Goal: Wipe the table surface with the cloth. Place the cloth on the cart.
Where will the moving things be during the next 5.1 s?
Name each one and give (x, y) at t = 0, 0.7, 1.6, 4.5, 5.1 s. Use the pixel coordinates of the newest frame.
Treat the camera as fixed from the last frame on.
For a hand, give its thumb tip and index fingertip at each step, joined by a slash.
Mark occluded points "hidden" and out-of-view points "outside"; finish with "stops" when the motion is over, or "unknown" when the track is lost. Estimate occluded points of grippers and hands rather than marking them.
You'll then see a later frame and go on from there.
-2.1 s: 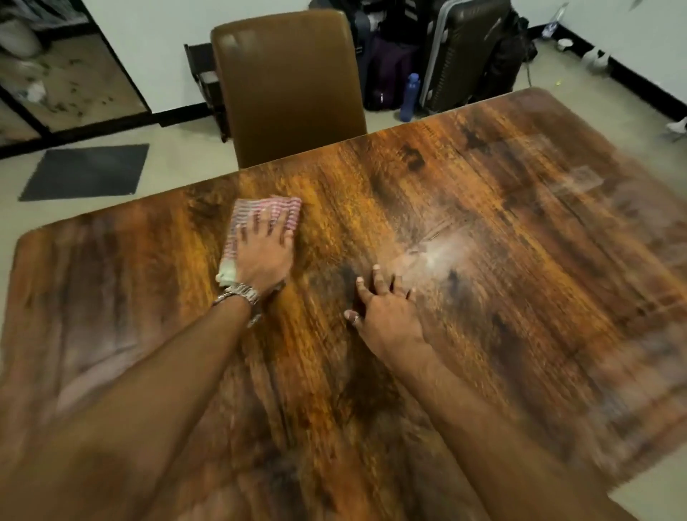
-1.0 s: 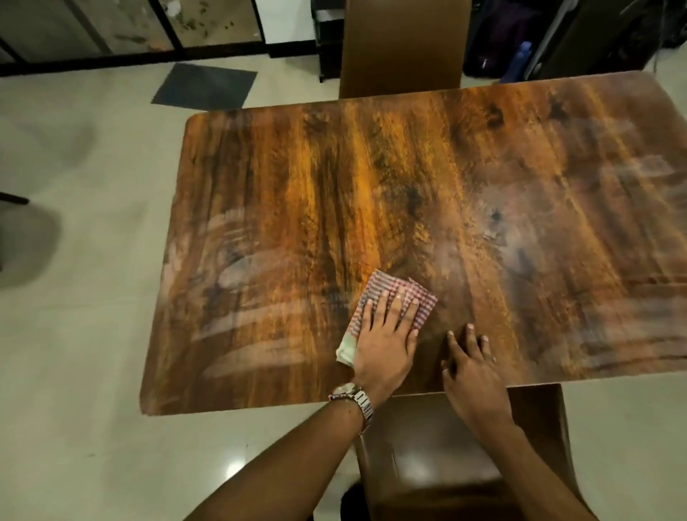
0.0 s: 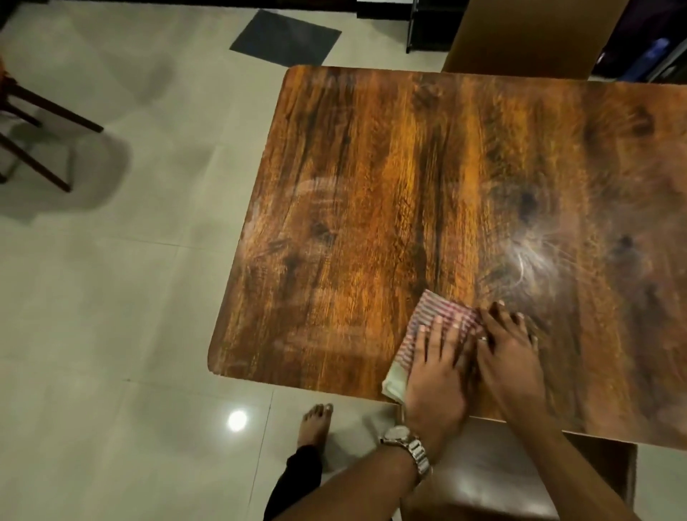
red and white checkered cloth: (432, 339) (258, 257) (275, 208) hidden (175, 61)
left hand: (463, 367)/(466, 326) (285, 249)/(267, 229) (300, 209)/(289, 188) unknown
right hand: (478, 336)/(481, 309) (418, 332)/(433, 311) (420, 331)/(436, 308) unknown

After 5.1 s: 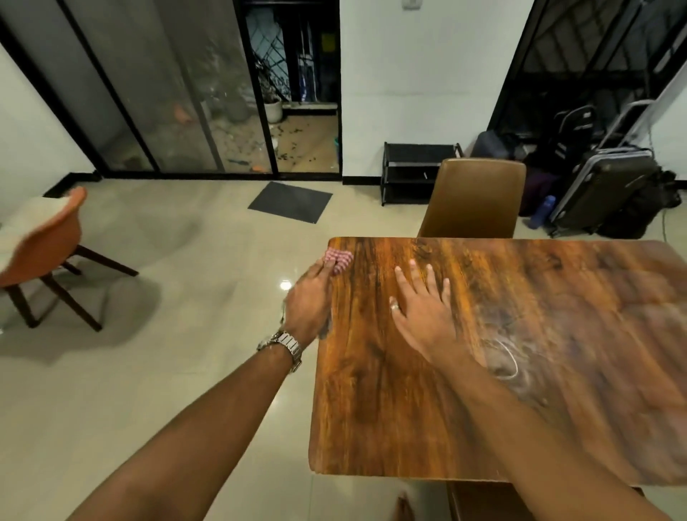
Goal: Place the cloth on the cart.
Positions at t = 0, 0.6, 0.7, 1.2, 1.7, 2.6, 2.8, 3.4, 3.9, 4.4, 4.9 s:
red and white checkered cloth: (328, 271) (286, 214) (278, 212) (244, 193) (266, 157) (356, 113) (373, 103) (401, 102) (432, 93) (452, 88) (466, 98)
left hand: (327, 285)/(331, 257) (281, 230)/(280, 197) (274, 230)/(270, 197) (237, 211)/(237, 181) (259, 168)/(264, 147) (349, 117)/(356, 107) (366, 107)/(373, 97) (394, 105)/(401, 98) (426, 95)/(431, 87) (449, 89)/(452, 86) (464, 96)/(464, 95)
right hand: (393, 295)/(401, 264) (364, 236)/(375, 201) (352, 235)/(364, 199) (283, 206)/(297, 183) (299, 171)/(313, 154) (375, 121)/(388, 113) (391, 113)/(404, 105) (415, 105)/(428, 101) (446, 92)/(457, 87) (453, 95)/(459, 95) (464, 101)/(463, 101)

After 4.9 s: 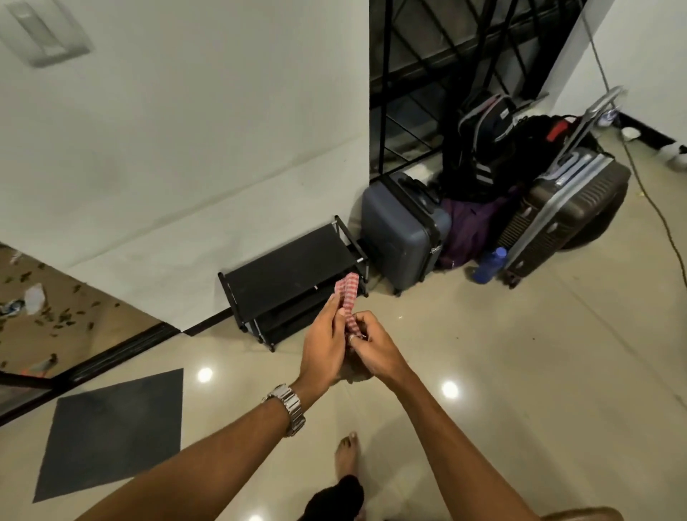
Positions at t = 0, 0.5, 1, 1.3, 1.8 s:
red and white checkered cloth: (349, 312) (336, 283) (313, 271) (312, 276) (312, 278)
left hand: (340, 310)/(338, 291) (321, 286)/(309, 275) (307, 274)/(300, 268) (304, 281)/(303, 269) (310, 286)/(305, 278)
right hand: (348, 331)/(345, 323) (343, 273)/(341, 273) (321, 265)/(317, 266) (323, 274)/(322, 271) (320, 276)/(320, 268)

